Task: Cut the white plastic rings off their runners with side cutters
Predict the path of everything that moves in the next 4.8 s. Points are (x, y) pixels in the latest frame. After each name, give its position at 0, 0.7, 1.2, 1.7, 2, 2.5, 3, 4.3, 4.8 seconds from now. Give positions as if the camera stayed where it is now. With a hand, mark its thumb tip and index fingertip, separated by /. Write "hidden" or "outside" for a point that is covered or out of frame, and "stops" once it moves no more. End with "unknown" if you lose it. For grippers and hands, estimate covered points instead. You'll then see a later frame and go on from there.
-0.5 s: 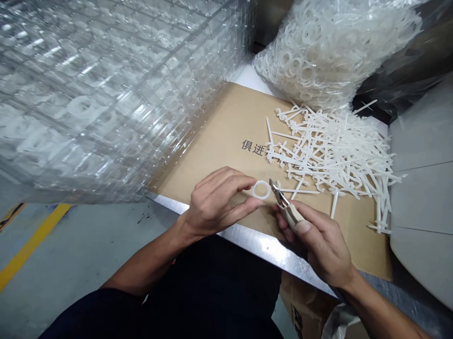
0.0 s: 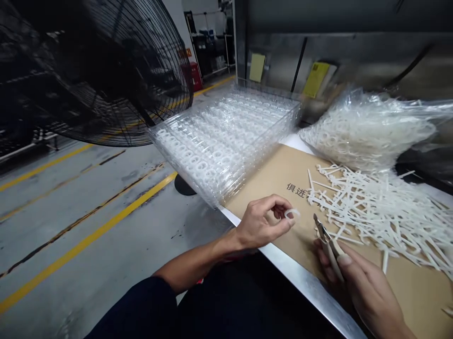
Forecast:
side cutters with beige handles: (330, 245) (330, 248) (332, 243) (331, 241) (416, 237) outside outside (400, 229) hidden
left hand: (296, 222)/(293, 214) (208, 143)/(216, 143) (230, 154)/(241, 144) (352, 248)/(392, 247) (341, 240)/(355, 226) (337, 201)/(348, 197) (375, 253)/(392, 263) unknown
right hand: (336, 255)/(318, 245) (336, 250)/(318, 251) (335, 251)/(316, 249) (332, 255)/(328, 243) (413, 253)/(394, 226) outside outside (400, 229)/(414, 211) unknown

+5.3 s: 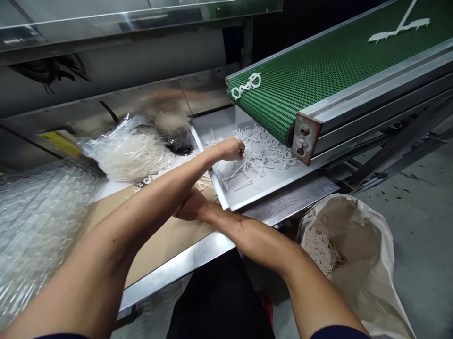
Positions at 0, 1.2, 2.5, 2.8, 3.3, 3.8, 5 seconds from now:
side cutters with beige handles: hidden (166, 190) (143, 236) (147, 238) stops
white plastic ring: hidden (146, 238) (114, 241) (116, 242) (117, 241) stops
white plastic runner: hidden (156, 231) (120, 225) (123, 226) (125, 225) (127, 225) (129, 226)
white plastic ring: hidden (169, 221) (130, 214) (133, 215) (135, 215) (137, 215) (138, 216)
left hand: (240, 158)/(241, 158) (144, 237)/(148, 234) (121, 242)/(112, 237) (124, 243)/(113, 237) (125, 243)/(115, 237) stops
right hand: (161, 202)/(166, 195) (165, 199)/(163, 185) (140, 238)/(145, 248) (143, 239)/(151, 252) stops

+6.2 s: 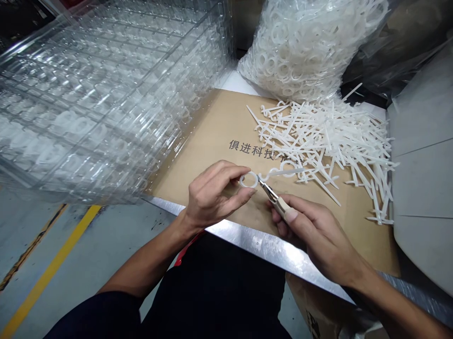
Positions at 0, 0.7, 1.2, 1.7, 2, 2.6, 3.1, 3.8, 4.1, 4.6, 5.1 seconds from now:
side cutters with beige handles: (277, 202) (278, 203) (279, 204) (279, 203) (278, 201) (276, 202) (277, 204) (277, 204) (316, 189) (360, 172) (383, 155)
white plastic ring: (248, 180) (248, 180) (249, 181) (249, 181) (250, 181) (250, 184) (250, 185) (250, 186) (252, 165) hidden hidden
white plastic runner: (271, 172) (272, 172) (273, 172) (272, 172) (274, 174) (290, 181) (290, 181) (290, 181) (290, 181) (290, 181) (322, 176)
left hand: (255, 187)/(251, 174) (257, 188)/(251, 175) (258, 189)/(252, 175) (257, 190)/(252, 176) (259, 193)/(255, 176) (261, 200)/(250, 178) (260, 200)/(250, 179) (260, 199)/(250, 179) (255, 173)/(255, 155) outside (313, 197)/(315, 184)
right hand: (281, 206)/(272, 220) (282, 206)/(273, 221) (281, 206)/(272, 221) (281, 207)/(274, 223) (279, 208)/(278, 226) (279, 204)/(275, 221) (277, 205)/(273, 222) (278, 205)/(271, 220) (329, 193)/(300, 195) (379, 174)/(330, 167) (408, 159)/(357, 149)

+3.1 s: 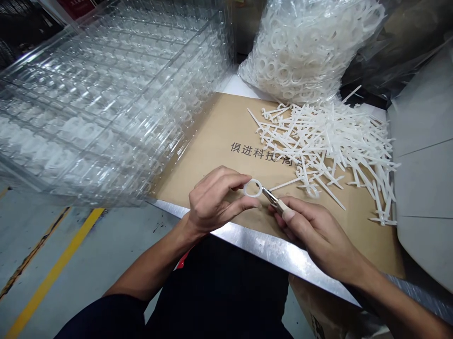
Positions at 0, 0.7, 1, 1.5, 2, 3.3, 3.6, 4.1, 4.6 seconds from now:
side cutters with beige handles: (279, 205) (279, 206) (318, 191) (361, 173) (383, 156) (383, 159) (377, 165) (368, 160) (354, 157)
white plastic ring: (253, 187) (252, 188) (254, 167) hidden hidden hidden hidden hidden hidden
white plastic runner: (292, 182) (292, 182) (292, 182) (292, 182) (324, 177) hidden (323, 170) (337, 171) (320, 149)
left hand: (263, 202)/(253, 181) (262, 201)/(253, 181) (257, 176)/(257, 158) outside (315, 198)/(317, 185) (310, 127)/(293, 128) (331, 149)/(308, 148) (320, 177)/(331, 155) (313, 151)/(312, 136)
right hand: (280, 207)/(275, 224) (280, 207)/(273, 222) (331, 194)/(302, 197) (380, 175)/(332, 169) (409, 160)/(357, 150) (407, 160)/(356, 151) (354, 168)/(339, 157) (339, 164)/(335, 155) (361, 161)/(334, 155)

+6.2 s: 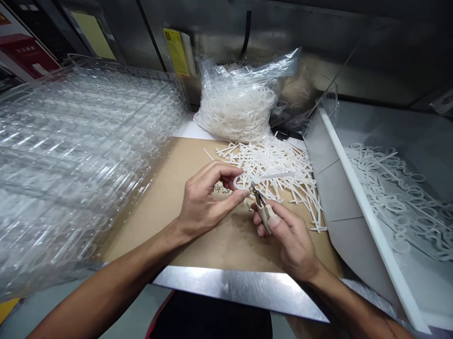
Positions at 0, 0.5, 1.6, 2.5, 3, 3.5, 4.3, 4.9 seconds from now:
side cutters with beige handles: (263, 209) (263, 209) (263, 209) (264, 204) (273, 196) (284, 193) (287, 189) (290, 187)
white plastic ring: (242, 182) (242, 182) (243, 184) (244, 182) (256, 201) (261, 208) (262, 211) (260, 208)
left hand: (246, 193)/(243, 175) (246, 193)/(243, 175) (248, 195)/(246, 178) (249, 193)/(246, 177) (260, 216)/(257, 194) (266, 225)/(265, 202) (266, 224)/(267, 206) (263, 222)/(264, 201)
right hand: (270, 214)/(253, 210) (269, 214)/(253, 214) (268, 214)/(255, 216) (266, 208)/(253, 216) (275, 205)/(263, 208) (267, 209)/(265, 200) (269, 205)/(269, 201) (271, 202)/(272, 198)

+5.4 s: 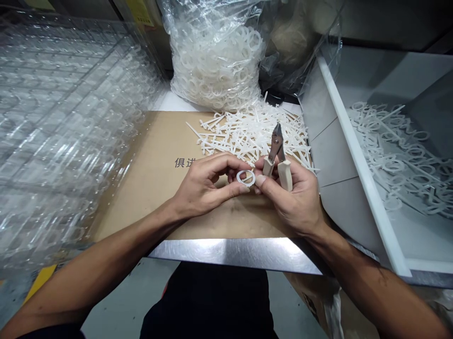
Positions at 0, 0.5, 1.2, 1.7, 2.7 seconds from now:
side cutters with beige handles: (277, 154) (277, 155) (267, 157) (266, 158) (275, 161)
left hand: (248, 188)/(250, 172) (250, 194)/(254, 176) (248, 198)/(250, 172) (250, 197)/(250, 173) (253, 184)/(254, 163)
right hand: (254, 174)/(257, 168) (257, 169)/(260, 164) (254, 170)/(253, 166) (254, 172)/(252, 169) (259, 170)/(262, 159)

